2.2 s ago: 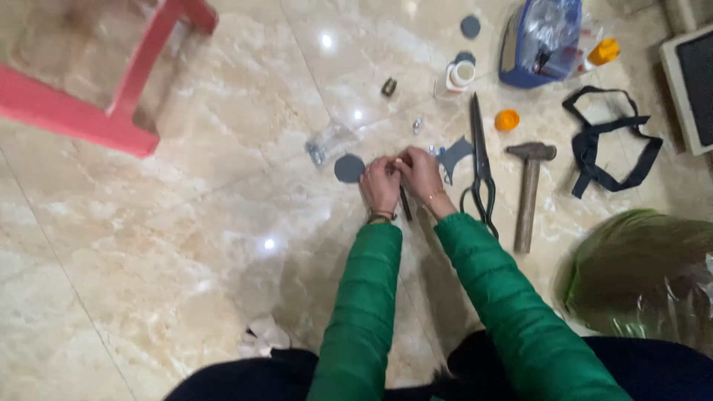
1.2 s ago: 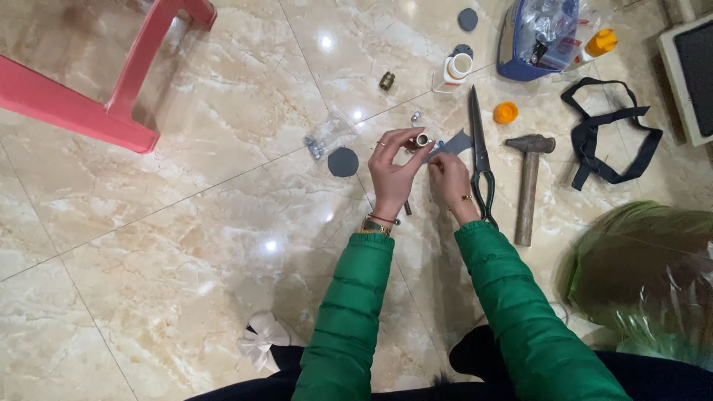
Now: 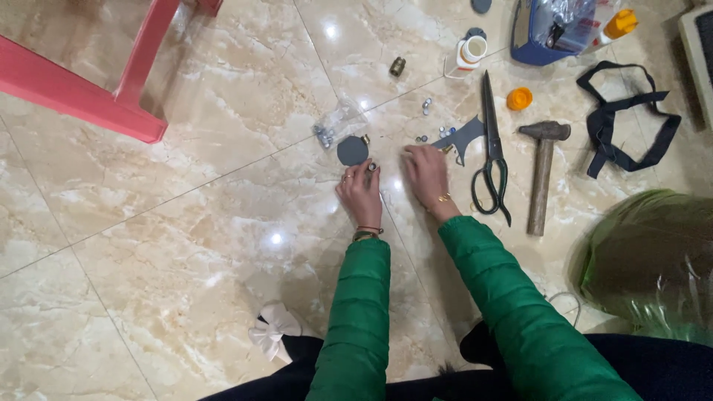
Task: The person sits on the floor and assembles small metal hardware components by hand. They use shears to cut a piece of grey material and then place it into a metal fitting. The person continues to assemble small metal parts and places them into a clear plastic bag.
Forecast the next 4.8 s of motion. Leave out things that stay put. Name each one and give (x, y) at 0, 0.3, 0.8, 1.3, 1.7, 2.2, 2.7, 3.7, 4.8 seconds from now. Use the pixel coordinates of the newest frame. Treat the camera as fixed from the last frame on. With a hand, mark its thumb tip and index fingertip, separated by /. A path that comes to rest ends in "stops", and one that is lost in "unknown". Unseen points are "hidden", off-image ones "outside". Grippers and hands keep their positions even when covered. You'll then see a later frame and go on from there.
hollow brass fitting: (371, 167) (370, 171) (408, 142) (403, 143) stops
left hand: (382, 170)/(373, 161) (378, 177)/(371, 167) (401, 149)/(402, 140) (394, 149)/(397, 141) (392, 149)/(397, 139) (394, 149)/(398, 142) (395, 149)/(397, 142) (385, 176)/(387, 163) (385, 180)/(389, 169)
right hand: (404, 159)/(404, 148) (366, 147)/(366, 139) (413, 149)/(412, 140) (402, 148)/(396, 140) (402, 146)/(400, 137) (407, 144)/(400, 136) (437, 139)/(435, 132) (427, 125)/(430, 125) (427, 133)/(431, 131)

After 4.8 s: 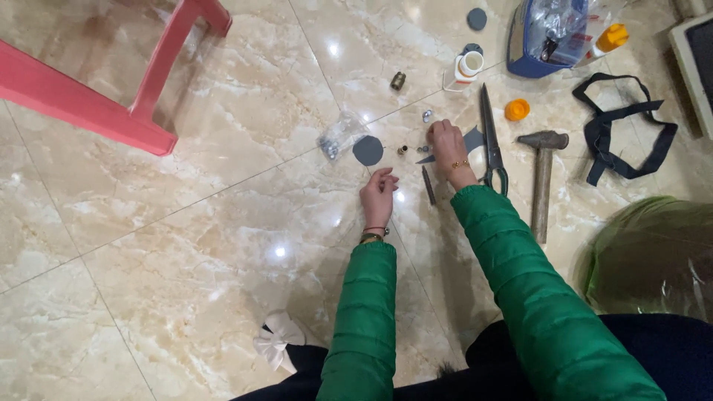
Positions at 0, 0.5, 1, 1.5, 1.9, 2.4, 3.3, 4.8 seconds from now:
wooden-handled hammer: (543, 175) (543, 175) (543, 175) (543, 175) (543, 175) (543, 175) (543, 175) (427, 152)
grey fabric scrap: (472, 139) (472, 139) (472, 139) (472, 139) (458, 144) (473, 132) stops
left hand: (389, 182)/(393, 171) (398, 164)/(395, 146) (400, 153)/(404, 141) (403, 151)/(405, 143) (398, 147)/(402, 140) (400, 147)/(401, 134) (404, 152)/(406, 137) (406, 152)/(401, 144)
right hand: (428, 136)/(432, 135) (414, 142)/(417, 142) (408, 149)/(408, 146) (413, 148)/(411, 145) (466, 139)/(464, 132) (447, 161)/(445, 159) (406, 140)/(406, 136) (417, 163)/(430, 160)

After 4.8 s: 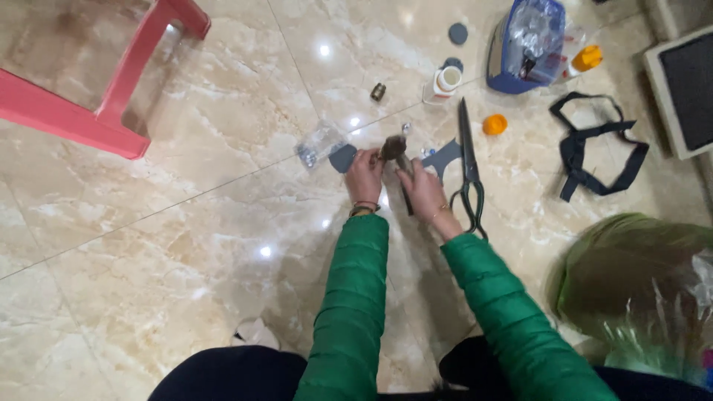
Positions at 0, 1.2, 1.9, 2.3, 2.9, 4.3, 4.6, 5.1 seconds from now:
wooden-handled hammer: (403, 164) (522, 186) (514, 188) stops
dark metal punch rod: (407, 202) (407, 202) (407, 202) (407, 202) (416, 171) (404, 170) (408, 173) hidden
small brass plunger: hidden (379, 154) hidden hidden (422, 159) (422, 159) (422, 159) hidden
left hand: (386, 160)/(381, 153) (388, 161)/(383, 152) (380, 173)/(379, 161) (382, 167)/(376, 152) (373, 150)/(380, 147) (390, 157)/(379, 145) (389, 162)/(383, 150) (385, 164)/(390, 153)
right hand: (396, 174)/(410, 169) (508, 189)/(526, 191) (377, 170)/(377, 160) (412, 153)/(417, 151) (418, 181)/(424, 180) (408, 176)/(410, 175) (410, 175)/(413, 172) (391, 164)/(391, 152)

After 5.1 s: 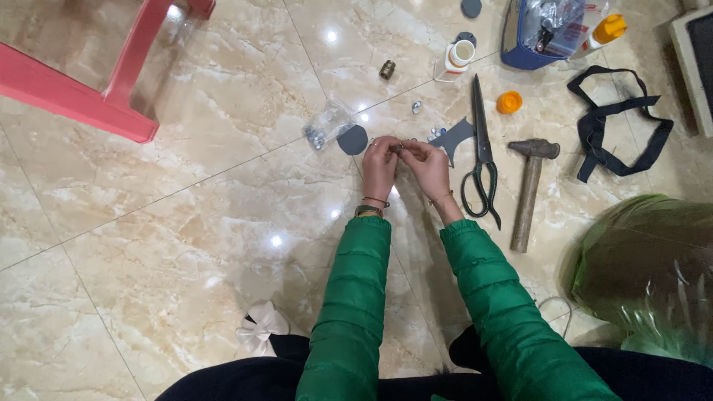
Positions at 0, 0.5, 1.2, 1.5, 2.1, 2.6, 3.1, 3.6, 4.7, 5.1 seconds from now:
hollow brass fitting: (396, 148) (397, 148) (396, 149) (397, 149) (395, 148) (397, 148) (397, 150) (393, 149) (384, 155) (389, 164)
left hand: (396, 155)/(401, 144) (395, 155)/(400, 144) (394, 154)/(398, 148) (395, 155)/(399, 147) (394, 153)/(396, 148) (396, 153)/(396, 151) (397, 153)/(399, 147) (393, 153)/(395, 147) (395, 156)/(385, 144) (369, 165)/(367, 157)
right hand: (402, 155)/(402, 143) (407, 152)/(403, 142) (402, 152)/(402, 148) (403, 152)/(402, 149) (401, 154)/(401, 147) (400, 154)/(400, 148) (401, 155)/(401, 150) (406, 157)/(406, 155) (453, 145)/(454, 139) (452, 136)/(450, 123)

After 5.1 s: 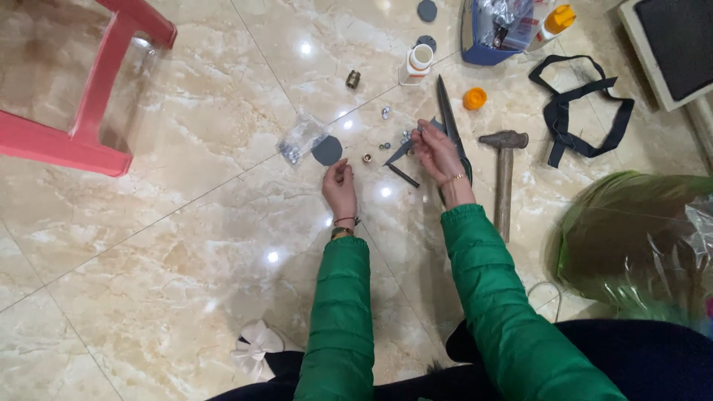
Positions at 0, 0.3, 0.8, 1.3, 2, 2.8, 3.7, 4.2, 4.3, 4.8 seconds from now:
large black shears: (457, 145) (457, 145) (457, 145) (457, 145) (517, 206) (499, 177) (469, 187) (467, 180) (469, 180) (475, 177)
grey fabric scrap: (435, 127) (435, 127) (435, 127) (421, 143) (440, 144) (401, 107) (403, 121) (412, 115) (414, 116) (423, 121)
left hand: (349, 168)/(346, 161) (342, 191)/(340, 185) (349, 181)/(347, 176) (432, 188)/(427, 157) (436, 148)/(431, 136) (385, 106)/(391, 89) (380, 122)/(392, 98) (393, 115)/(397, 91) (394, 116)/(402, 93) (400, 118)/(412, 99)
right hand: (425, 131)/(421, 119) (411, 134)/(411, 129) (463, 165)/(465, 146) (471, 201)/(474, 165) (508, 224)/(495, 219) (503, 204)/(467, 179) (476, 203)/(444, 167) (472, 196)/(441, 164) (473, 197)/(444, 163) (474, 195)/(448, 158)

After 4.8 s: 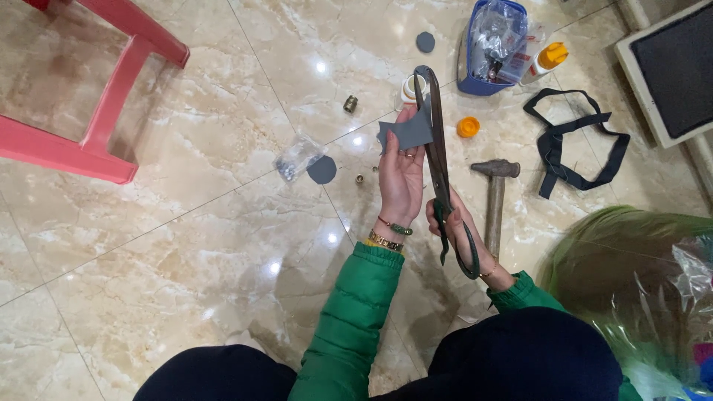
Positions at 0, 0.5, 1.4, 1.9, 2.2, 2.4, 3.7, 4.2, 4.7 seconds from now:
large black shears: (440, 184) (444, 184) (461, 194) (470, 200) (472, 203) (473, 206) (476, 201) (470, 209) (477, 195)
grey fabric scrap: (408, 133) (409, 133) (415, 134) (419, 137) (421, 138) (424, 138) (430, 113) (432, 117) (445, 119)
left hand: (387, 129)/(401, 112) (390, 130)/(404, 108) (400, 127)/(417, 113) (408, 128)/(425, 119) (412, 124)/(427, 125) (415, 122)/(428, 132) (437, 127)/(433, 124) (440, 128)/(432, 109) (449, 138)/(435, 115)
right hand: (457, 208)/(437, 172) (460, 210)/(441, 175) (474, 223)/(457, 186) (482, 232)/(462, 193) (485, 232)/(464, 196) (488, 239)/(466, 203) (488, 233)/(468, 193) (494, 239)/(460, 202) (497, 221)/(460, 188)

